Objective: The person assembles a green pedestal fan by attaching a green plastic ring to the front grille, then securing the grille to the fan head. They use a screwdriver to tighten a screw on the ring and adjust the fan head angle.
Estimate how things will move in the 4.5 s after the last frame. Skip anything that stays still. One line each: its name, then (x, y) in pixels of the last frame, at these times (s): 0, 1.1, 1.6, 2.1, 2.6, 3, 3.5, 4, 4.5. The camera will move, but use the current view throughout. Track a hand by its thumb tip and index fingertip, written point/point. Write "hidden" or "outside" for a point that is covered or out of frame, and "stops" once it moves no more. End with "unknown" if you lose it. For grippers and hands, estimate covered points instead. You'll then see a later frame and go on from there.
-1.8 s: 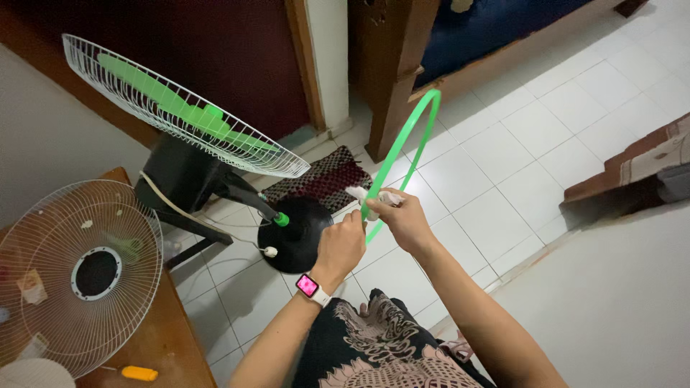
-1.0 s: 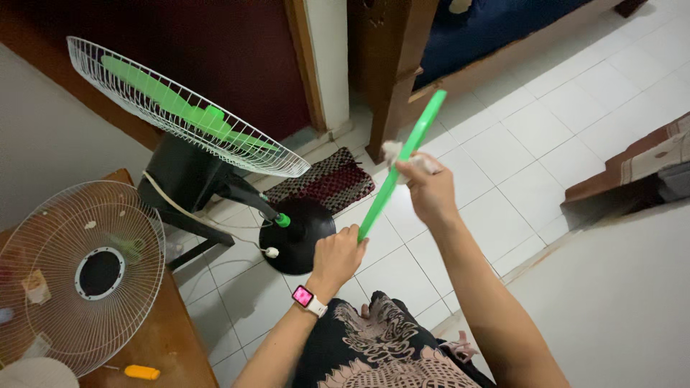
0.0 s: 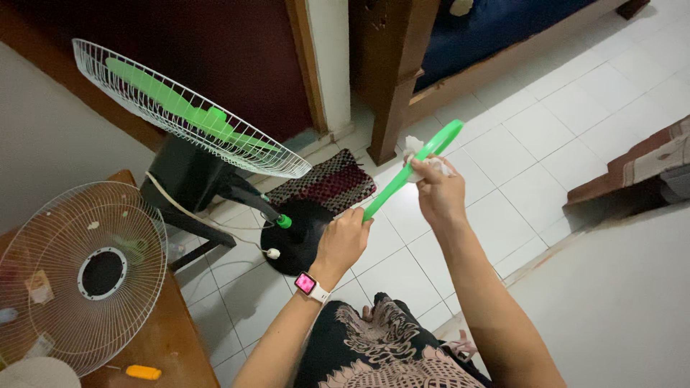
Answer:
green plastic ring: (411, 172) (406, 170) (404, 165) (403, 165) (406, 161) (407, 167) (379, 185) (381, 225) (376, 227)
crumpled white tissue: (423, 157) (412, 169) (395, 176) (392, 177) (395, 178) (410, 163) (381, 173) (410, 183) (394, 176)
left hand: (372, 222)/(361, 221) (378, 220)/(366, 218) (379, 217)/(369, 213) (382, 213)/(372, 210) (382, 214)/(371, 210) (382, 216)/(370, 216) (367, 211)/(359, 209) (350, 217)/(342, 215) (349, 212)/(343, 207)
right hand: (417, 163)/(422, 154) (408, 172)/(409, 164) (390, 184)/(392, 174) (391, 184)/(392, 173) (393, 183)/(392, 178) (410, 165)/(407, 162) (401, 193)/(391, 176) (409, 180)/(398, 166) (395, 179)/(384, 166)

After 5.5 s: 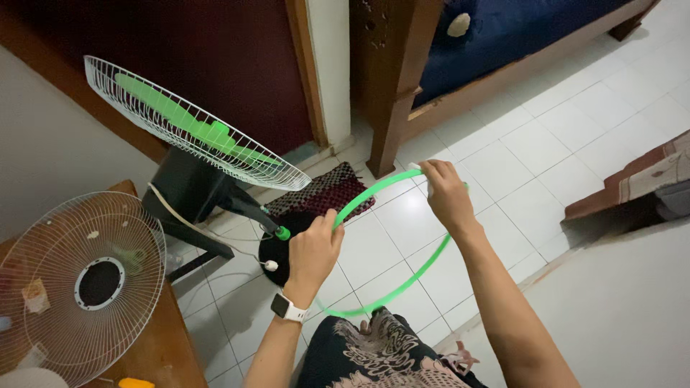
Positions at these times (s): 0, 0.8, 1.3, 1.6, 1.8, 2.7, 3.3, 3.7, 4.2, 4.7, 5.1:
green plastic ring: (390, 241) (375, 248) (361, 234) (357, 231) (358, 216) (324, 262) (259, 301) (254, 307) (266, 315) (263, 306) (244, 313)
crumpled white tissue: (415, 168) (368, 196) (407, 168) (410, 178) (395, 183) (326, 210) (268, 252) hidden hidden hidden hidden
left hand: (343, 226)/(334, 222) (367, 221)/(356, 221) (348, 226)/(337, 229) (345, 232)/(334, 235) (356, 230)/(343, 221) (316, 238)/(309, 244) (238, 285)/(233, 287) (240, 298)/(229, 304) (253, 300)/(242, 304) (242, 299)/(234, 303) (219, 308)/(205, 313)
right hand: (431, 179)/(420, 164) (390, 205)/(375, 191) (419, 188)/(411, 170) (412, 180)/(407, 161) (403, 181)/(391, 166) (346, 211)/(334, 198) (279, 246)/(276, 236) (240, 267)/(267, 266) (244, 272)/(268, 274) (244, 262)/(272, 267) (272, 238)/(298, 249)

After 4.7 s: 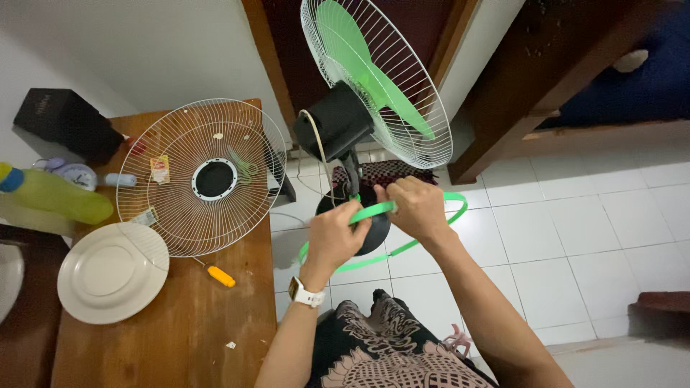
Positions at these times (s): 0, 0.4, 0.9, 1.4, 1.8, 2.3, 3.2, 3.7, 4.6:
green plastic ring: (383, 232) (363, 231) (328, 213) (228, 255) (177, 251) (165, 259) (172, 270) (243, 230) (474, 213)
crumpled white tissue: hidden hidden (404, 151) (350, 187) (296, 246) (254, 261) (235, 267) stops
left hand: (369, 217)/(358, 218) (353, 215)/(336, 215) (255, 238)/(250, 241) (108, 329)/(122, 329) (57, 385)/(92, 377) (59, 379)/(97, 371) outside/(87, 385) (115, 294)/(140, 296) (341, 218)/(333, 211)
right hand: (380, 187)/(401, 201) (407, 176)/(424, 197) (410, 174)/(413, 145) (353, 194)/(353, 182) (297, 255)/(298, 242) (268, 258)/(272, 256) (290, 205)/(276, 216) (366, 218)/(361, 217) (561, 218)/(572, 205)

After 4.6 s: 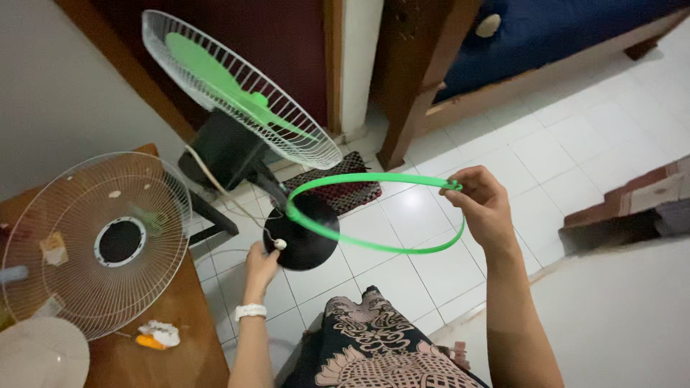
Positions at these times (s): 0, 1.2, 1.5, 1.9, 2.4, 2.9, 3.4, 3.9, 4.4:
green plastic ring: (377, 211) (457, 186) (452, 161) (408, 146) (348, 106) (293, 90) (286, 91) (277, 103) (242, 134)
left hand: (278, 248)/(269, 244) (455, 143)/(449, 133) (448, 111)/(446, 103) (405, 56)/(399, 46) (353, 77)/(317, 59) (300, 91)/(280, 88) (296, 91)/(278, 93) (314, 114)/(291, 109) (352, 196)/(333, 204)
right hand: (448, 193)/(452, 179) (471, 134)/(463, 128) (463, 96)/(457, 90) (397, 54)/(385, 41) (280, 1)/outside (186, 16)/(165, 20) (173, 28)/(159, 35) (182, 42)/(155, 35) (265, 116)/(255, 111)

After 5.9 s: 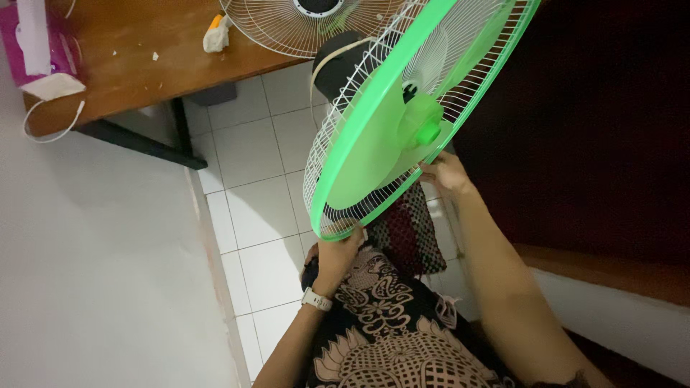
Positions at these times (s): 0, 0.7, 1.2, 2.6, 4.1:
green plastic ring: (420, 105) (418, 94) (454, 227) stops
white wire fan grille with black center cap: (317, 4) (317, 4) (317, 4) outside outside
left hand: (359, 226)/(359, 226) (334, 245)/(331, 240) (264, 153)/(267, 149) (184, 52)/(187, 48) outside
right hand: (421, 163)/(417, 155) (424, 161)/(437, 152) (420, 144)/(429, 131) (251, 51)/(255, 38) outside

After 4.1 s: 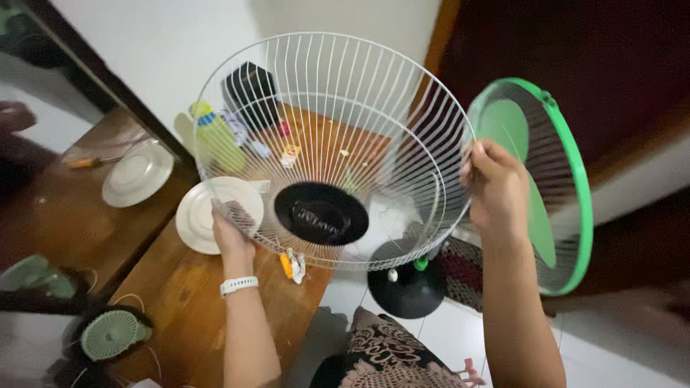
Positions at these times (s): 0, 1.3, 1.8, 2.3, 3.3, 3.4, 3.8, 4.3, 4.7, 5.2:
green plastic ring: (530, 185) (530, 185) (530, 185) (530, 185) (530, 185) (530, 185) (545, 204) (551, 198) (548, 199) (555, 205)
white wire fan grille with black center cap: (323, 194) outside outside (639, 212) (542, 153) (533, 165) (519, 188) (507, 197) (505, 198) (504, 204)
left hand: (211, 204)/(233, 203) outside outside outside (663, 352)/(655, 368) (648, 350)/(635, 363) (629, 352)/(605, 351) (639, 353)/(619, 350) (637, 354)/(610, 350) (639, 349)/(630, 348)
right hand: (479, 143)/(466, 149) outside/(689, 371) outside outside (668, 95)/(659, 106) (659, 102)/(652, 114) (647, 120)/(637, 132) (620, 135)/(615, 144) (614, 137)/(606, 146) (608, 142)/(597, 150)

